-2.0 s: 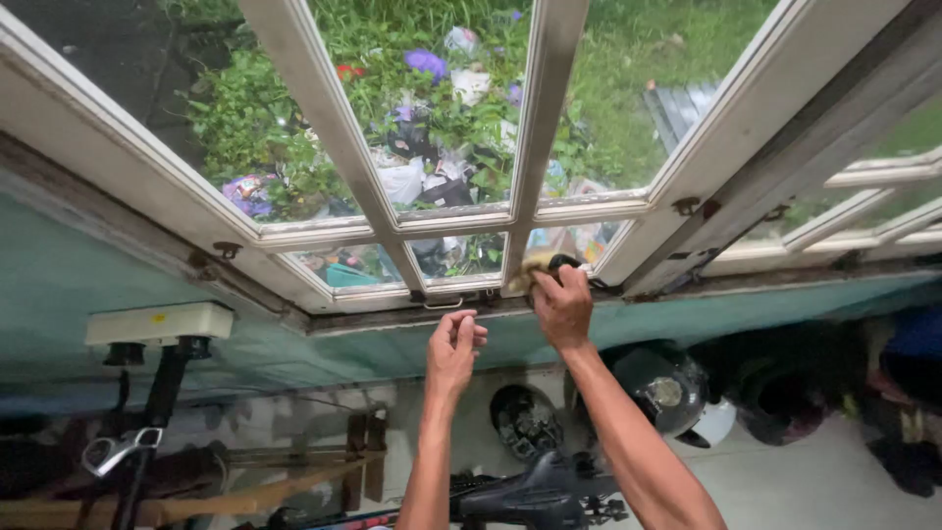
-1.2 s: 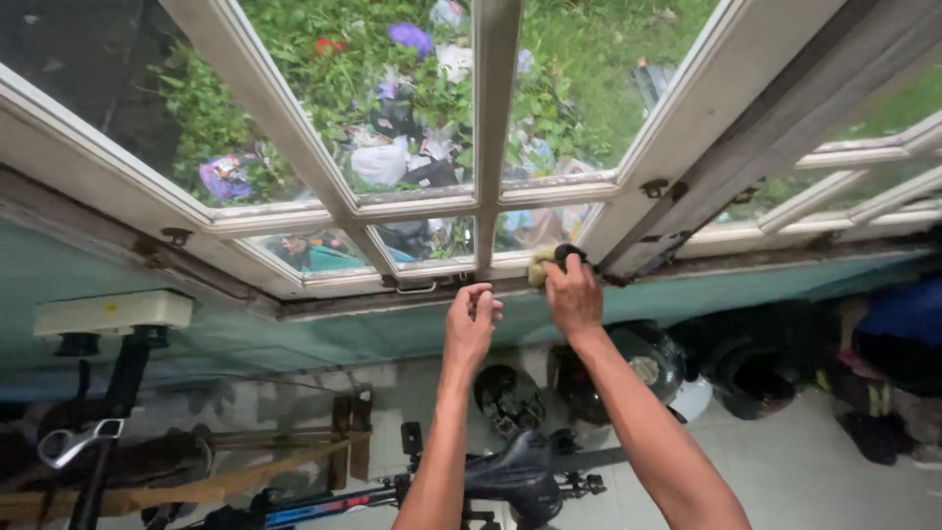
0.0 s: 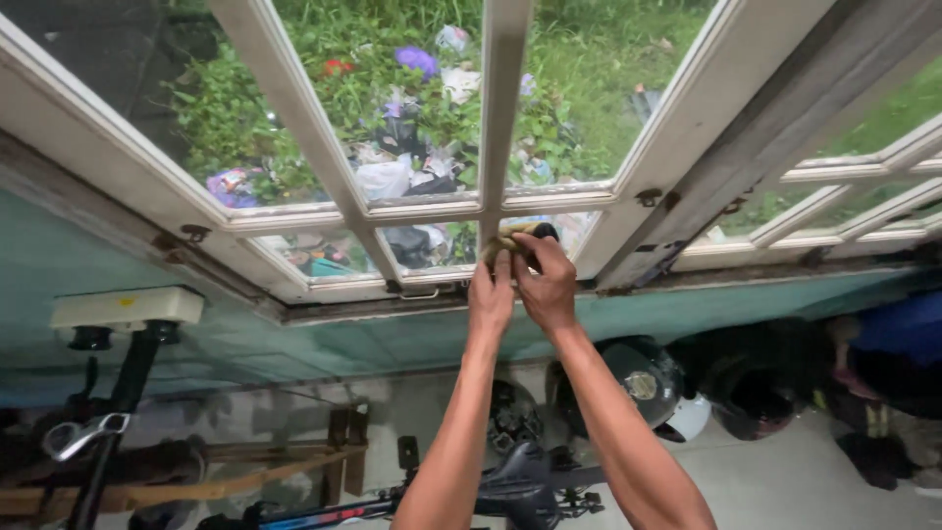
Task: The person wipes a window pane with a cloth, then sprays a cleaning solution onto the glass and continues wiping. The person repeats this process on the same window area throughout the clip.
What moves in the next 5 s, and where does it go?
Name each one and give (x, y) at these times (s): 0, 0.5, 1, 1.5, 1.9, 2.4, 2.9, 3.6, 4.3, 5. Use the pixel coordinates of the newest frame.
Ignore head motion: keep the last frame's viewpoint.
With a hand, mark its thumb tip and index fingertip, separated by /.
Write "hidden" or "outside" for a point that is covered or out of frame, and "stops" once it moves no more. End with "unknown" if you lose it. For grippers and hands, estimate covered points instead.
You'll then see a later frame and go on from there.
yellow and black cleaning cloth: (518, 241) (547, 229) (572, 239) (574, 276) (571, 232) (510, 239) (512, 253) (570, 234) (555, 263) (513, 232)
left hand: (503, 252)/(500, 257) (547, 229)/(530, 237) (568, 238)/(552, 247) (566, 283)/(552, 286) (548, 243)/(542, 234) (493, 258)/(482, 263) (498, 264)/(493, 269) (573, 237)/(565, 240) (553, 272)/(541, 273) (500, 249)/(491, 252)
right hand: (515, 250)/(513, 235) (584, 242)/(583, 228) (605, 277)/(604, 265) (578, 283)/(607, 256) (578, 239)/(615, 238) (508, 237)/(507, 238) (515, 257)/(509, 254) (591, 258)/(588, 246) (571, 271)/(582, 261) (520, 234)/(533, 226)

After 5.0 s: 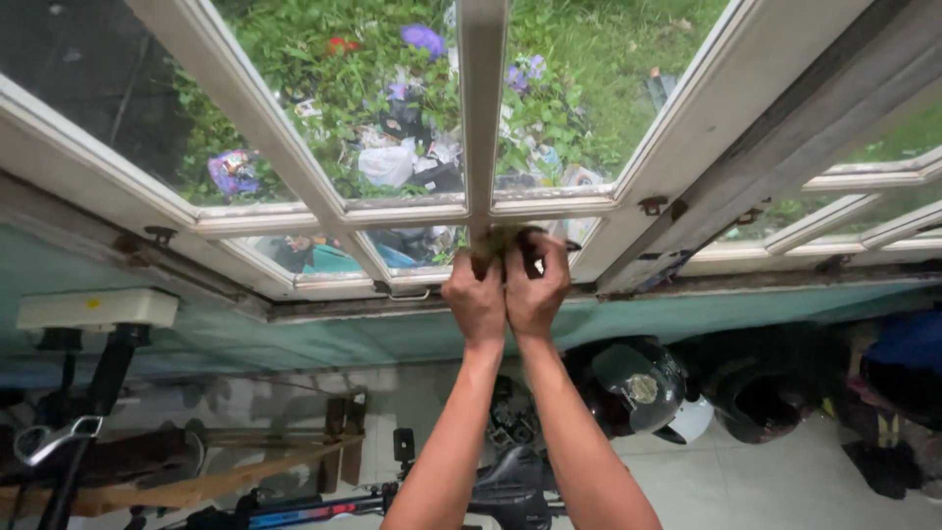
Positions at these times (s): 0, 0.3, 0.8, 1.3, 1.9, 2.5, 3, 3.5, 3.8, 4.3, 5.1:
yellow and black cleaning cloth: (508, 240) (514, 270) (556, 244) (561, 241) (499, 250) (555, 271) (560, 236) (515, 251) (508, 266) (511, 245) (548, 241)
left hand: (493, 257)/(484, 260) (506, 282)/(497, 278) (548, 252)/(540, 249) (551, 249)/(539, 250) (492, 267)/(480, 274) (555, 274)/(551, 279) (559, 240)/(555, 236) (507, 261)/(497, 268) (497, 274)/(491, 282) (501, 252)/(496, 272) (547, 240)/(541, 245)
right hand: (516, 243)/(529, 234) (529, 275)/(540, 266) (582, 256)/(594, 243) (582, 248)/(589, 248) (510, 257)/(513, 256) (570, 277)/(575, 273) (586, 237)/(590, 234) (526, 254)/(537, 257) (520, 270)/(527, 270) (513, 247)/(527, 250) (568, 232)/(576, 232)

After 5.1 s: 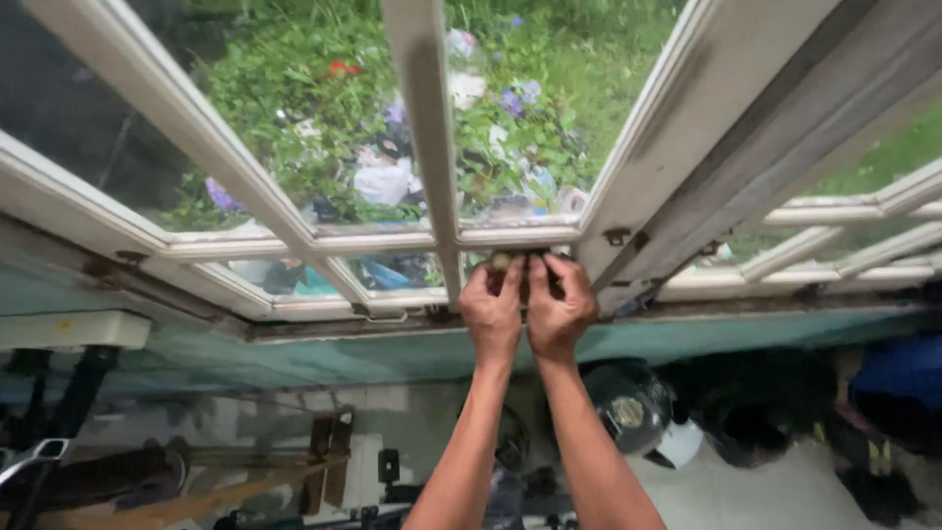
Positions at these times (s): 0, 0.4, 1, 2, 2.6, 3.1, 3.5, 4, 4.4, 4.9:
yellow and black cleaning cloth: (518, 265) (546, 267) (483, 291) (540, 292) (498, 262) (481, 289) (532, 271) (530, 284) (478, 291) (504, 259)
left hand: (518, 264)/(513, 268) (553, 273)/(546, 281) (475, 297)/(472, 304) (528, 302)/(526, 305) (481, 271)/(481, 277) (470, 299)/(465, 303) (527, 279)/(517, 281) (523, 294)/(515, 292) (468, 295)/(463, 299) (497, 261)/(493, 266)
right hand: (537, 256)/(545, 257) (571, 276)/(574, 280) (500, 292)/(503, 295) (554, 302)/(558, 305) (523, 257)/(527, 262) (497, 292)/(502, 293) (558, 271)/(561, 273) (550, 291)/(554, 294) (500, 295)/(501, 298) (531, 254)/(531, 256)

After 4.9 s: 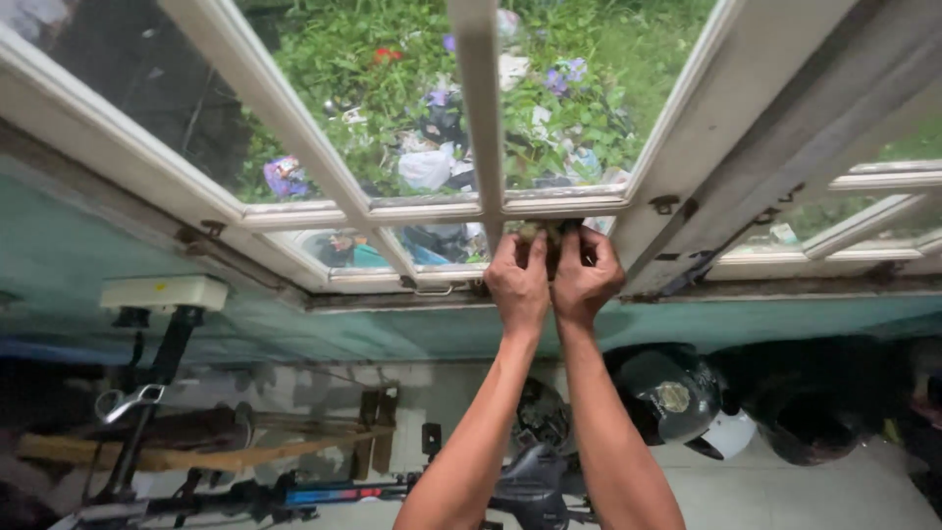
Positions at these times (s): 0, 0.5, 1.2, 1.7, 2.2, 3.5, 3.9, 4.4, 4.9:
yellow and black cleaning cloth: (548, 234) (579, 255) (536, 241) (568, 241) (563, 271) (508, 359) (498, 350) (478, 366) (493, 357)
left hand: (540, 235)/(537, 240) (575, 263)/(570, 261) (521, 245)/(511, 252) (555, 247)/(547, 250) (555, 275)/(544, 276) (475, 311)/(487, 305) (482, 332)/(459, 283) (480, 334)/(479, 301) (480, 338)/(481, 331)
right hand: (574, 229)/(575, 232) (599, 264)/(604, 267) (561, 245)/(571, 233) (601, 243)/(613, 239) (584, 276)/(590, 281) (531, 342)/(541, 303) (525, 357)/(527, 314) (488, 363)/(511, 311) (537, 321)/(533, 335)

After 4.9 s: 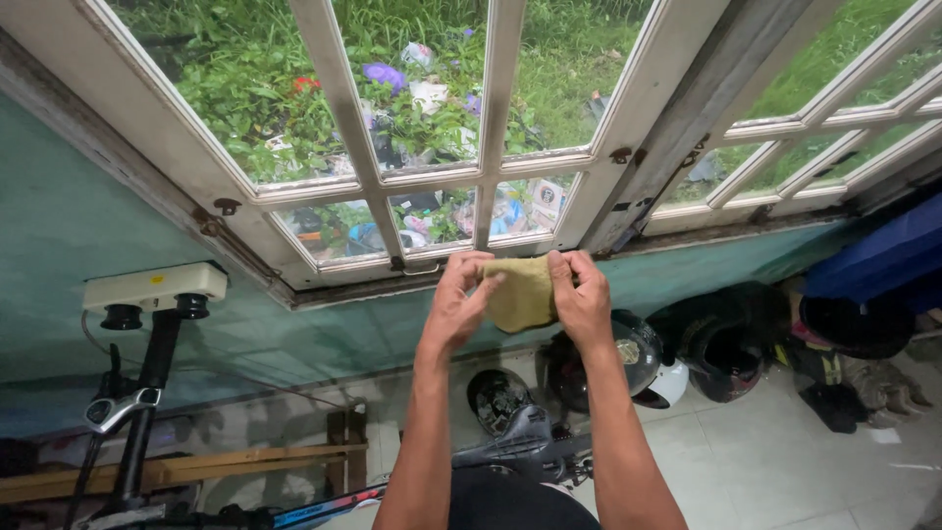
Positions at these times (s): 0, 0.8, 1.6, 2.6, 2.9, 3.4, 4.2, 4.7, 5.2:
yellow and black cleaning cloth: (518, 291) (531, 276) (562, 202) (535, 221) (533, 225) (514, 215) (551, 205) (527, 253) (506, 233)
left hand: (506, 276)/(504, 273) (503, 272)/(495, 245) (528, 206)/(534, 194) (469, 275)/(474, 266) (465, 279)/(470, 269) (468, 287)/(473, 279) (508, 248)/(515, 237) (470, 274)/(474, 266) (455, 286)/(459, 276)
right hand: (553, 253)/(548, 269) (549, 272)/(574, 236) (529, 208)/(565, 189) (520, 235)/(530, 222) (538, 227)/(552, 212) (511, 222)/(507, 213) (564, 206)/(560, 193) (547, 255)/(554, 244) (517, 232)/(525, 226)

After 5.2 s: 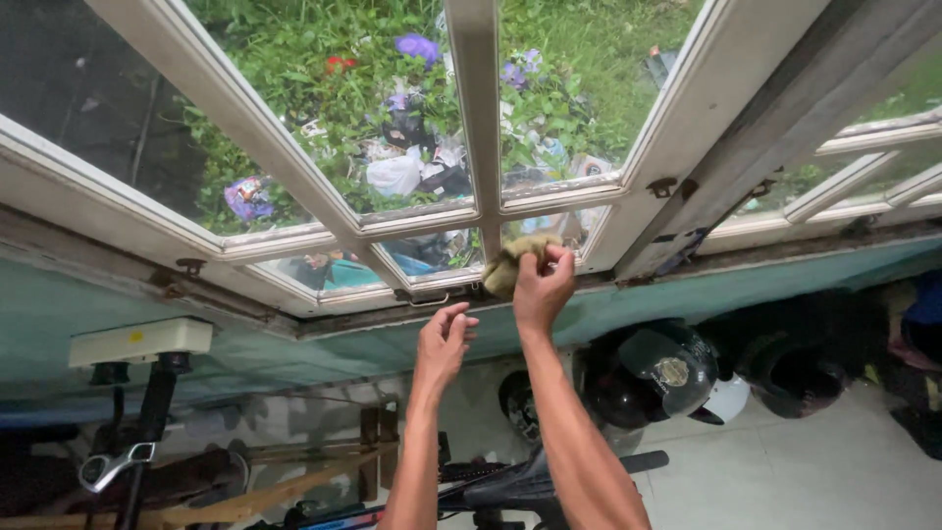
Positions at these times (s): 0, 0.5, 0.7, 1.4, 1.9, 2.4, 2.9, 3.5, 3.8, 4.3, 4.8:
yellow and black cleaning cloth: (520, 259) (527, 251) (528, 238) (534, 238) (585, 227) (567, 263) (518, 275) (582, 232) (584, 233) (571, 251) (581, 258)
left hand: (462, 318)/(468, 305) (466, 315)/(473, 302) (470, 315)/(477, 302) (499, 299)/(507, 286) (563, 252)/(569, 233) (565, 287)/(564, 266) (512, 302)/(508, 279) (577, 274)/(576, 229) (583, 263)/(588, 227) (576, 267)/(560, 249) (506, 274)/(502, 261)
right hand: (533, 258)/(542, 250) (522, 260)/(520, 254) (531, 247)/(523, 239) (517, 254)/(509, 245) (596, 240)/(596, 223) (579, 276)/(581, 262) (519, 275)/(520, 263) (606, 235)/(609, 223) (609, 245)/(613, 234) (579, 264)/(590, 253) (611, 247)/(609, 240)

